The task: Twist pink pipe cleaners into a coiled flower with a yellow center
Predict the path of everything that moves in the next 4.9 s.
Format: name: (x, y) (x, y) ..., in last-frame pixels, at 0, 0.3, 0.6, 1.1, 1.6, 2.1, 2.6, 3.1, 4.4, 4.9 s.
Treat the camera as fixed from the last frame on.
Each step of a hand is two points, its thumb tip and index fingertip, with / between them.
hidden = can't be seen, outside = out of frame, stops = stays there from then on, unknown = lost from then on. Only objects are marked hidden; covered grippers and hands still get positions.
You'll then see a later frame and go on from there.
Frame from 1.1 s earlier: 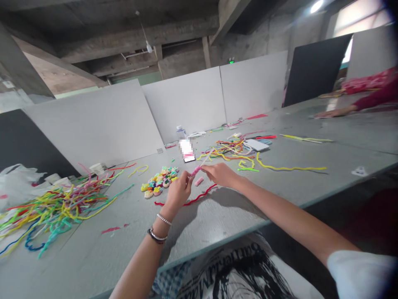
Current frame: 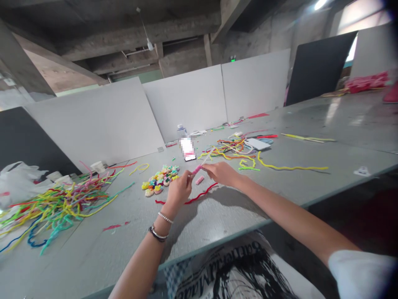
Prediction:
left hand: (192, 177)/(192, 178) (191, 178)/(192, 178) (189, 179)/(192, 177) (191, 175)/(194, 180) (194, 177)/(192, 175) (194, 179)/(194, 179) (194, 179)/(195, 178) (196, 183)/(199, 185) (191, 181)/(196, 175) (194, 176)/(193, 170)
right hand: (208, 171)/(202, 171) (208, 171)/(201, 170) (207, 171)/(200, 169) (206, 170)/(200, 169) (206, 170)/(203, 170) (206, 170)/(203, 171) (205, 169)/(202, 171) (205, 170)/(197, 170) (205, 165)/(198, 164) (206, 161)/(199, 162)

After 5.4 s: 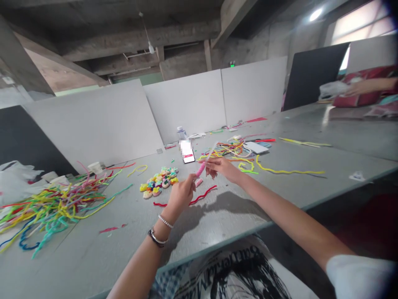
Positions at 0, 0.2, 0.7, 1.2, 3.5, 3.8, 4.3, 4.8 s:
pale blue smartphone: (256, 148) (256, 148) (256, 148) (256, 148) (261, 141) (250, 147) stops
left hand: (189, 187)/(196, 180) (192, 184)/(196, 178) (198, 181)/(194, 175) (194, 179)/(192, 175) (194, 180)/(193, 176) stops
right hand: (206, 165)/(198, 163) (205, 165)/(199, 164) (204, 164)/(199, 165) (207, 158)/(202, 164) (273, 141)/(269, 140) (254, 152)/(252, 149) (221, 156)/(217, 155) (208, 177)/(202, 171)

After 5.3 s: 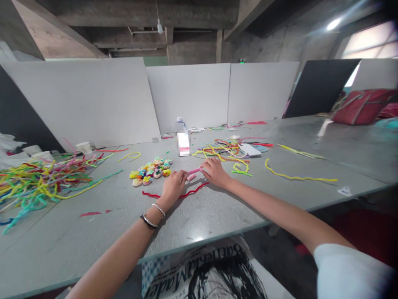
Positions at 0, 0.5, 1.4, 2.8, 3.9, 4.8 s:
right hand: (201, 172)/(200, 169) (200, 179)/(199, 174) (201, 177)/(201, 175) (201, 178)/(202, 178) stops

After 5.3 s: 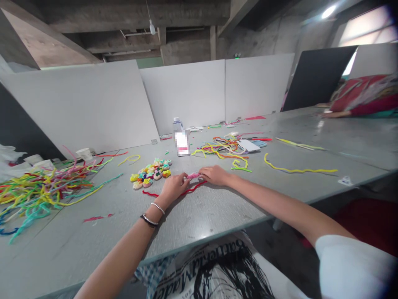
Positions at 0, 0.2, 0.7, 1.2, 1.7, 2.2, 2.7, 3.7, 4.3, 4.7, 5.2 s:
left hand: (190, 179)/(187, 179) (192, 181)/(189, 174) (195, 183)/(194, 175) (193, 182)/(194, 176) (195, 181)/(191, 178) (195, 182)/(191, 177) stops

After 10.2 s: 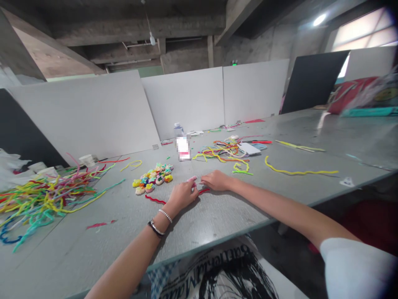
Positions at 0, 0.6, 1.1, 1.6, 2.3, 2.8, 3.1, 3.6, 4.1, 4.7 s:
thin translucent white rod: hidden hidden (199, 178) (199, 178) (198, 179) (199, 178) (200, 178) (204, 175) (209, 170) hidden
right hand: (202, 183)/(204, 184) (202, 184)/(204, 184) (201, 183)/(200, 180) (202, 182)/(201, 182) (203, 183)/(202, 183) (204, 182)/(202, 182) (204, 178)/(204, 178) (209, 170)/(209, 169) (216, 162)/(214, 161) (238, 151)/(236, 153)

